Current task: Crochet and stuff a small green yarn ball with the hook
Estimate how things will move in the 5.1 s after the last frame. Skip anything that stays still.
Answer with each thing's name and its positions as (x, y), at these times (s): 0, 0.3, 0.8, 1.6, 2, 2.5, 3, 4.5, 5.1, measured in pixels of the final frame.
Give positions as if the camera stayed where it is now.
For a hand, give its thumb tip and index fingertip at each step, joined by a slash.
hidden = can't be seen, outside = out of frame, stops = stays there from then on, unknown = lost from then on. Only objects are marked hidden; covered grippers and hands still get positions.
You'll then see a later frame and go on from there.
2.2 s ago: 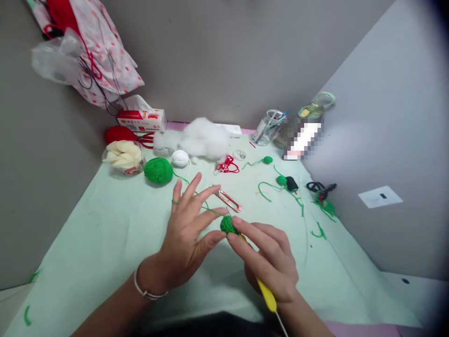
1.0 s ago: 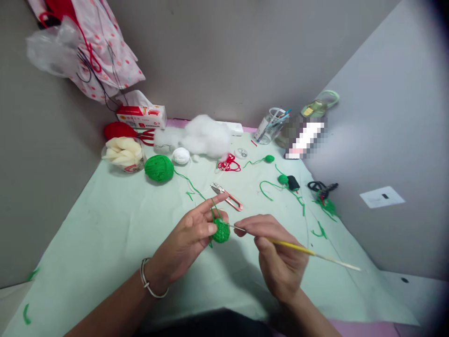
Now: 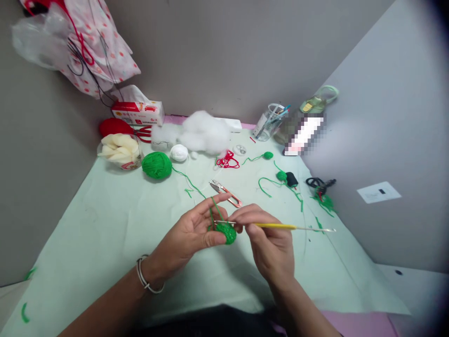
small green crocheted ball: (226, 232) (221, 228) (217, 227) (217, 230) (213, 241) (214, 237) (222, 231) (214, 227) (225, 230)
yellow-handled crochet hook: (274, 226) (272, 219) (275, 215) (283, 238) (270, 219) (273, 219) (270, 233) (268, 248) (253, 289)
left hand: (228, 235)/(230, 195) (227, 235)/(224, 190) (224, 232)/(226, 196) (221, 226)/(225, 199) (218, 238)/(228, 210) (217, 218)/(233, 208) (234, 244)/(231, 203) (225, 230)/(229, 203) (228, 226)/(230, 202)
right hand: (248, 224)/(238, 222) (250, 219)/(239, 220) (250, 220)/(237, 224) (248, 229)/(236, 225) (255, 219)/(245, 222) (253, 219)/(243, 221) (241, 226)/(232, 225) (233, 233)/(218, 234) (231, 242)/(219, 245)

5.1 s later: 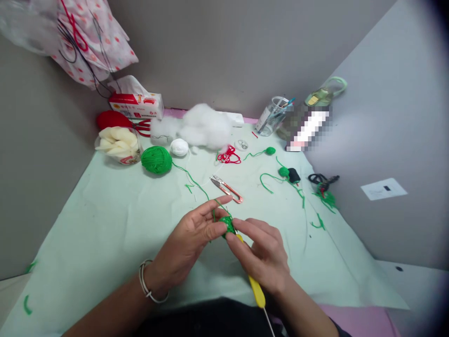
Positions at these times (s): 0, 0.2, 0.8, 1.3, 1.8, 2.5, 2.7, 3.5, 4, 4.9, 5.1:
small green crocheted ball: (227, 226) (228, 226) (226, 224) (222, 227) (225, 222) (221, 222) (221, 222) (222, 223) (221, 222) (218, 222) (218, 224)
yellow-handled crochet hook: (255, 286) (264, 284) (283, 221) (278, 214) (279, 227) (278, 213) (279, 211) (275, 199) (267, 197) (269, 213) (270, 213)
left hand: (229, 222)/(231, 197) (232, 224)/(233, 195) (228, 222)/(230, 198) (223, 223)/(232, 201) (230, 226)/(230, 195) (228, 225)/(226, 194) (228, 226)/(227, 191) (231, 228)/(231, 193) (227, 224)/(228, 193) (223, 224)/(227, 197) (222, 228)/(229, 199)
right hand: (232, 238)/(221, 241) (236, 237)/(227, 237) (261, 218)/(247, 216) (260, 214)/(248, 215) (251, 219)/(240, 217) (255, 214)/(243, 219) (257, 215)/(244, 219) (257, 203)/(245, 211) (253, 200)/(243, 209) (242, 214)/(230, 219) (240, 218)/(229, 227)

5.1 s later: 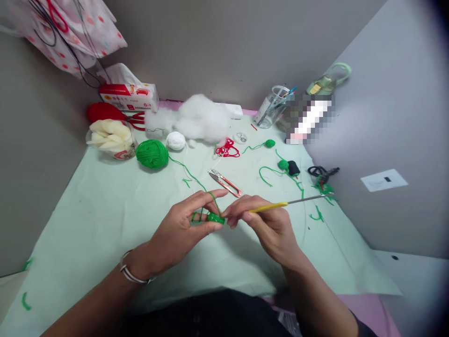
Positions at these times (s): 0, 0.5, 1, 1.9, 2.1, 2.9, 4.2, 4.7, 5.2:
small green crocheted ball: (216, 219) (222, 216) (219, 221) (213, 229) (224, 226) (218, 224) (221, 226) (220, 235) (222, 226)
yellow-handled crochet hook: (269, 207) (245, 270) (292, 238) (276, 209) (276, 212) (274, 207) (290, 250) (273, 209) (273, 216)
left hand: (220, 222)/(227, 193) (228, 215)/(224, 190) (224, 223)/(226, 189) (217, 212)/(235, 202) (226, 230)/(233, 198) (229, 231)/(230, 200) (227, 231)/(228, 194) (220, 231)/(238, 208) (231, 234)/(228, 195)
right hand: (238, 213)/(228, 221) (227, 226)/(215, 227) (250, 226)/(241, 222) (259, 209)/(250, 213) (256, 216)/(245, 217) (251, 213)/(238, 216) (252, 235)/(241, 230) (260, 214)/(250, 218) (247, 215)/(237, 215)

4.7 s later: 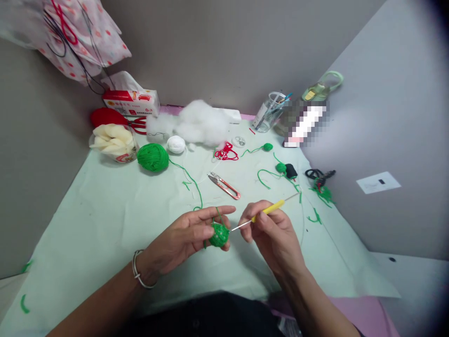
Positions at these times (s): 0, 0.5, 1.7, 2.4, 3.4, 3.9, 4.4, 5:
small green crocheted ball: (219, 235) (221, 227) (217, 226) (224, 230) (214, 237) (222, 238) (219, 228) (215, 229)
yellow-handled crochet hook: (269, 210) (269, 216) (270, 222) (279, 268) (275, 214) (270, 235) (264, 214) (270, 227)
left hand: (219, 230)/(236, 209) (230, 234)/(227, 196) (225, 230)/(230, 196) (229, 231)/(230, 195) (214, 230)/(230, 208) (229, 248)/(231, 202) (232, 238)/(225, 193) (231, 235)/(226, 196)
right hand: (257, 214)/(247, 218) (245, 216)/(235, 216) (242, 224)/(228, 227) (243, 241)/(235, 233) (260, 215)/(252, 217) (242, 235)/(233, 231) (245, 215)/(235, 216) (241, 228)/(228, 230)

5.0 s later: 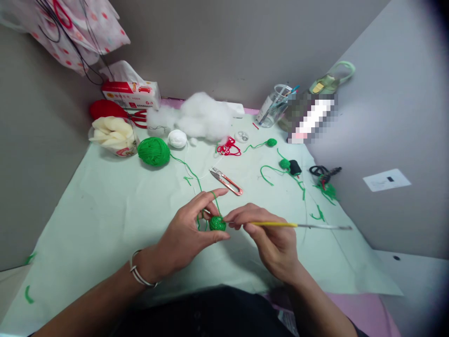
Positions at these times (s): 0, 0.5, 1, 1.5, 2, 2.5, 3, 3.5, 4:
small green crocheted ball: (217, 225) (222, 224) (226, 235) (215, 226) (217, 230) (215, 231) (223, 228) (216, 221) (220, 224)
yellow-handled crochet hook: (275, 224) (255, 285) (268, 295) (292, 251) (264, 214) (272, 214) (277, 230) (278, 215) (270, 216)
left hand: (234, 231)/(228, 191) (229, 229)/(227, 193) (234, 237)/(235, 197) (222, 236)/(220, 187) (219, 218)/(231, 201) (217, 215)/(232, 203) (230, 234)/(228, 192) (227, 227)/(219, 179) (229, 233)/(224, 187)
right hand: (244, 224)/(231, 226) (230, 236)/(221, 231) (239, 249)/(226, 257) (252, 238)/(244, 233) (251, 216)/(242, 219) (254, 217)/(245, 218) (241, 222)/(232, 219) (253, 216)/(243, 217) (244, 217)/(235, 216)

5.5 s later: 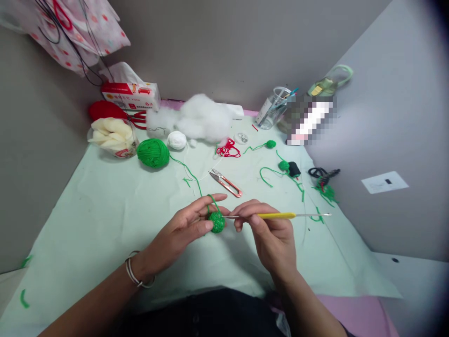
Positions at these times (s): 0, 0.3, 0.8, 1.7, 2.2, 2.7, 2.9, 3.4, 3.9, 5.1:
yellow-handled crochet hook: (276, 215) (275, 216) (267, 231) (264, 238) (251, 211) (249, 224) (248, 219) (245, 219) (249, 216) (252, 217)
left hand: (214, 220)/(225, 195) (215, 221)/(224, 194) (215, 218)/(219, 192) (223, 227)/(213, 177) (221, 216)/(218, 182) (220, 225)/(220, 189) (220, 226)/(219, 188) (218, 212)/(212, 183) (217, 215)/(213, 181) (215, 218)/(215, 183)
right hand: (250, 214)/(240, 215) (250, 215)/(240, 214) (233, 218)/(222, 215) (230, 228)/(219, 222) (225, 208)/(218, 205) (226, 212)/(214, 208) (224, 215)/(215, 211) (222, 215)/(214, 210) (226, 213)/(219, 208) (226, 214)/(218, 211)

